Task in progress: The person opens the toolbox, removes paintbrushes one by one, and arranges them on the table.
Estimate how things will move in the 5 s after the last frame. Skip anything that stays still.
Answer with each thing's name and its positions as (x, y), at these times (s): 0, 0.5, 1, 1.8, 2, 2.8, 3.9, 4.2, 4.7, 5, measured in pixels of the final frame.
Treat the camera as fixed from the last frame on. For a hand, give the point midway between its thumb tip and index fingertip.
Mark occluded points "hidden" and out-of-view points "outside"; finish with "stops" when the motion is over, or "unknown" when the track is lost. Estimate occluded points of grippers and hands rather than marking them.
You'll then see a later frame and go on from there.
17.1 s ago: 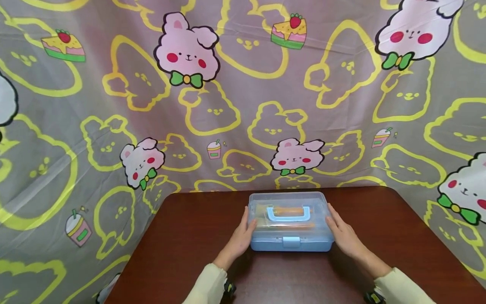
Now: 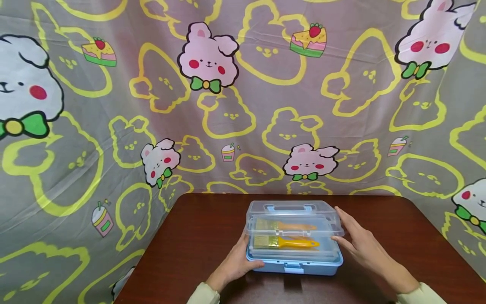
right hand: (334, 223) (333, 216) (334, 212) (333, 201) (333, 198) (335, 187) (330, 192) (329, 193) (326, 194) (325, 195)

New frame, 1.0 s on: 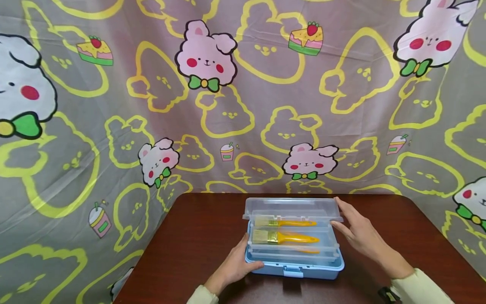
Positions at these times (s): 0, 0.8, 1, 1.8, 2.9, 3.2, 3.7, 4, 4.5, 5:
right hand: (333, 211) (333, 200) (332, 198) (335, 187) (330, 191) (328, 192) (326, 193) (325, 194) (326, 199) (326, 202)

